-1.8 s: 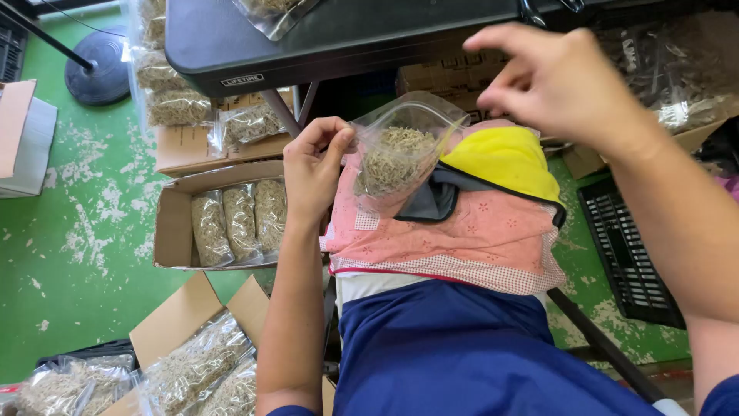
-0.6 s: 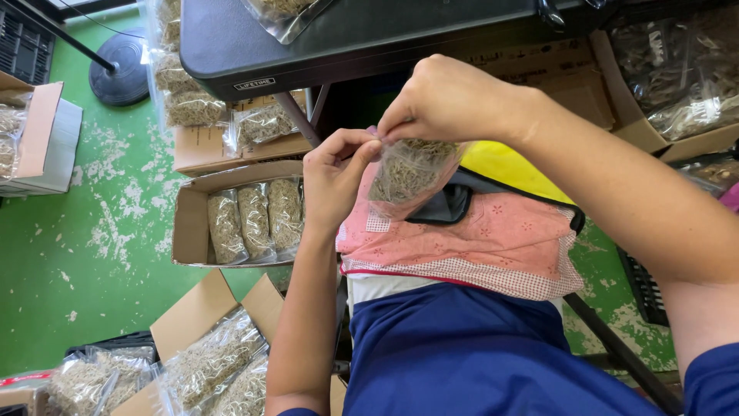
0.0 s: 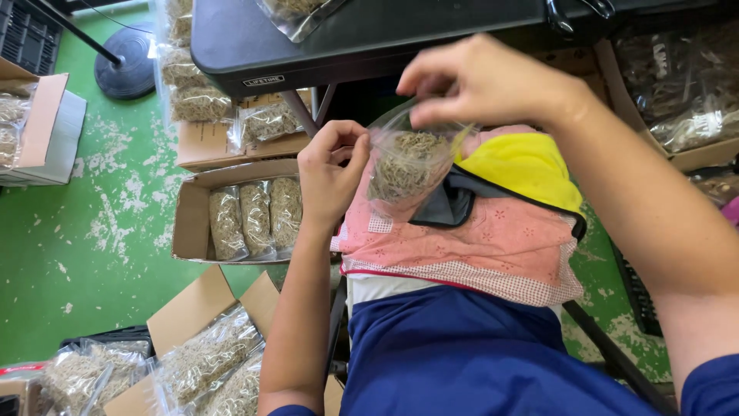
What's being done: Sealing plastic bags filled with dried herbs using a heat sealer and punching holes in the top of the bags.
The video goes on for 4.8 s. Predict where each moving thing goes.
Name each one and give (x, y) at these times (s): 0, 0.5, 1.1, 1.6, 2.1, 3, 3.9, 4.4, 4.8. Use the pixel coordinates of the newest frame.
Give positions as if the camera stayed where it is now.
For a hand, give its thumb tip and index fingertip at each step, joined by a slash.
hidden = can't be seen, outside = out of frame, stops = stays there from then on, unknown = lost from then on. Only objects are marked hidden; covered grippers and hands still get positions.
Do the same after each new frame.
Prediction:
clear bag of dried herbs: (406, 164) (417, 172) (395, 166) (384, 191) (377, 224) (387, 219) (389, 215) (384, 211) (381, 214)
left hand: (365, 138)/(367, 137) (430, 192)/(408, 135) (390, 142)/(386, 132) (393, 150)/(391, 146) (405, 235)/(405, 202) (395, 262)/(417, 203) (398, 256)/(415, 199) (399, 252)/(415, 195) (401, 251)/(414, 193)
right hand: (417, 126)/(402, 98) (390, 144)/(391, 142) (390, 138)/(393, 116) (409, 138)/(416, 136) (425, 201)/(424, 201) (447, 225)/(437, 218) (421, 189)/(417, 187) (400, 178)/(402, 175) (379, 166)/(384, 164)

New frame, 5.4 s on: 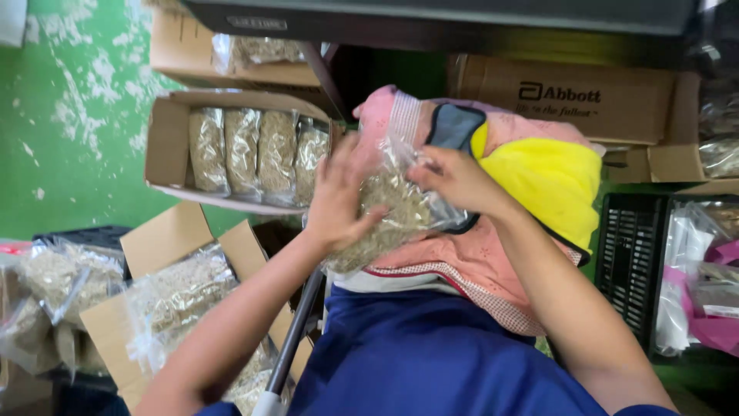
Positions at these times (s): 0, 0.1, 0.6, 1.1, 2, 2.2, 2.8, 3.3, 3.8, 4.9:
clear bag of dried herbs: (381, 210) (388, 202) outside outside outside outside outside outside outside outside
left hand: (390, 208)/(378, 150) (355, 176)/(352, 134) (545, 1)/outside outside outside outside outside outside outside outside
right hand: (413, 175)/(414, 172) (422, 171)/(418, 172) outside unknown

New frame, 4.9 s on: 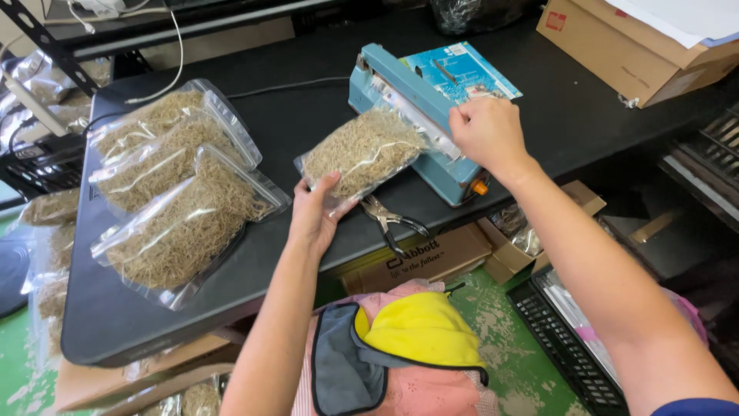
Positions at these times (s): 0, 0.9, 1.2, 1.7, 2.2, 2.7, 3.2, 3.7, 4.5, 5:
clear bag of dried herbs: (361, 153) (292, 146) stops
clear bag of dried herbs: (187, 225) (186, 224) (182, 274) outside outside outside (326, 400) (344, 377) (350, 369) (319, 373)
yellow and gray cloth: (398, 340) (398, 340) (398, 340) (398, 340) (398, 340) (398, 340) (398, 340) (398, 340) (398, 340) (428, 341)
blue heat sealer: (418, 125) (421, 187) stops
left hand: (337, 172)/(314, 172) (256, 230)/(217, 168) (240, 281)/(203, 229) (251, 407)/(262, 404) (276, 384)/(273, 381) (272, 352)/(281, 354) (295, 356)/(294, 370) (312, 353)/(311, 359) (324, 343)/(323, 348) (288, 342)/(289, 347)
right hand: (452, 115)/(471, 135) (303, 183)/(310, 178) (265, 224)/(276, 215) (286, 390)/(294, 376) (269, 408)/(274, 393) (285, 380)/(293, 363) (448, 312)/(447, 296) (480, 359)/(479, 362) (475, 368)/(475, 377) (542, 298)/(523, 285)

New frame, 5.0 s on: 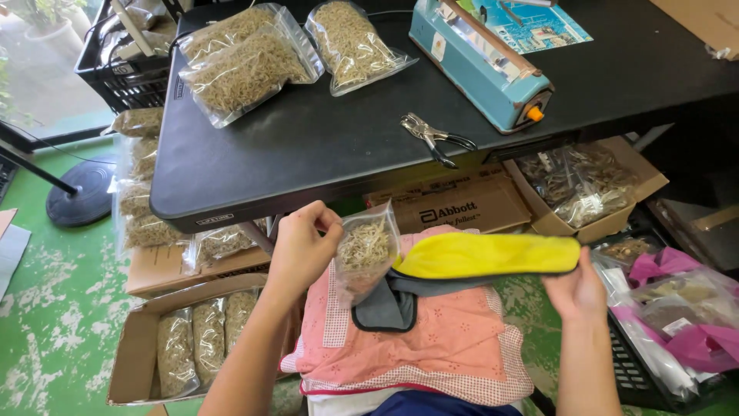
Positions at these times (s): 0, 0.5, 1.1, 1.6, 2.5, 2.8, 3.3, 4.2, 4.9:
clear bag of dried herbs: (365, 248) (333, 237) (323, 272) (316, 260) (316, 279) (319, 281) (315, 262) (333, 266) (338, 268)
yellow and gray cloth: (462, 263) (360, 259) (363, 269) (373, 264) (364, 257) (365, 258) (382, 261) (444, 260) (433, 261)
left hand: (338, 227)/(338, 233) (310, 210)/(312, 217) (315, 237)/(312, 229) (269, 209)/(271, 208) (319, 242)/(315, 230) (316, 238)/(315, 232) (269, 240)/(271, 236) (282, 251)/(287, 253) (296, 249)/(297, 246)
right hand: (584, 245)/(565, 234) (322, 269)/(329, 240) (321, 249)/(295, 222) (348, 247)/(318, 217) (319, 237)/(303, 209) (315, 241)/(303, 198) (354, 248)/(324, 223) (427, 252)/(393, 197) (345, 223)/(324, 220)

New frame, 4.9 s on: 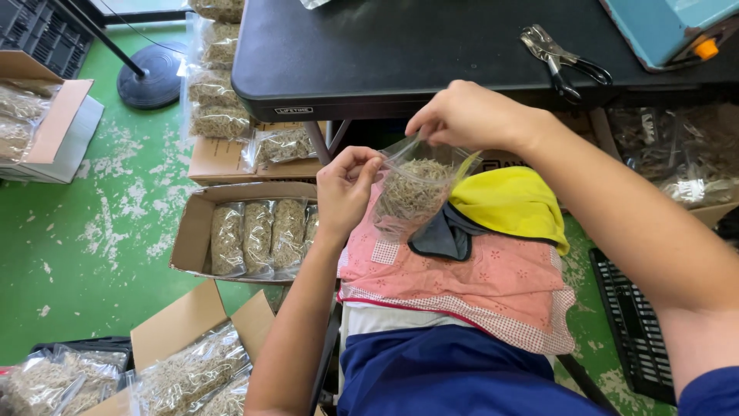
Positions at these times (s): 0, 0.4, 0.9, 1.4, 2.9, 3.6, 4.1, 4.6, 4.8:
clear bag of dried herbs: (416, 188) (409, 189) (410, 183) (404, 193) (386, 246) stops
left hand: (377, 159)/(379, 156) (370, 159)/(373, 160) (415, 192)/(405, 149) (411, 165)/(402, 159) (391, 285)/(417, 232) (399, 284)/(424, 228) (402, 282)/(426, 228) stops
right hand: (433, 142)/(411, 135) (374, 116)/(367, 115) (413, 183)/(413, 150) (407, 165)/(409, 159) (430, 239)/(424, 236) (441, 245)/(441, 238) (432, 235)/(437, 230) (422, 219)/(427, 219) (414, 216)/(418, 213)

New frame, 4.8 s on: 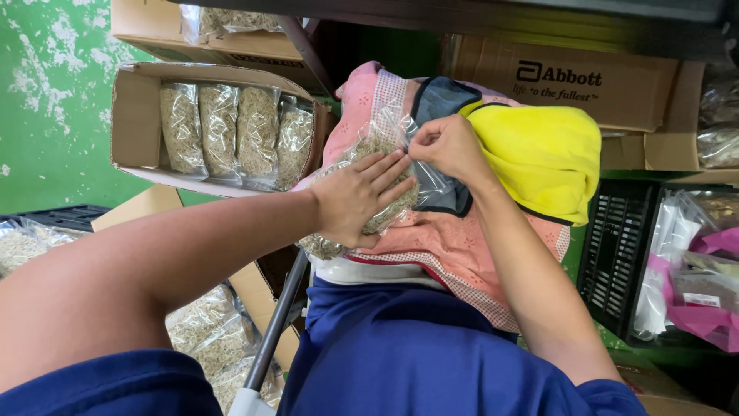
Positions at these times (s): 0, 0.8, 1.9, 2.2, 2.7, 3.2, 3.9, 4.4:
clear bag of dried herbs: (367, 187) (362, 186) (412, 190) (687, 31) outside outside outside outside
left hand: (374, 238)/(414, 177) (374, 234)/(410, 172) (315, 156)/(339, 152) (494, 45)/outside outside outside outside outside
right hand: (405, 152)/(410, 148) (371, 112)/(376, 110) (506, 181)/(499, 192) outside unknown

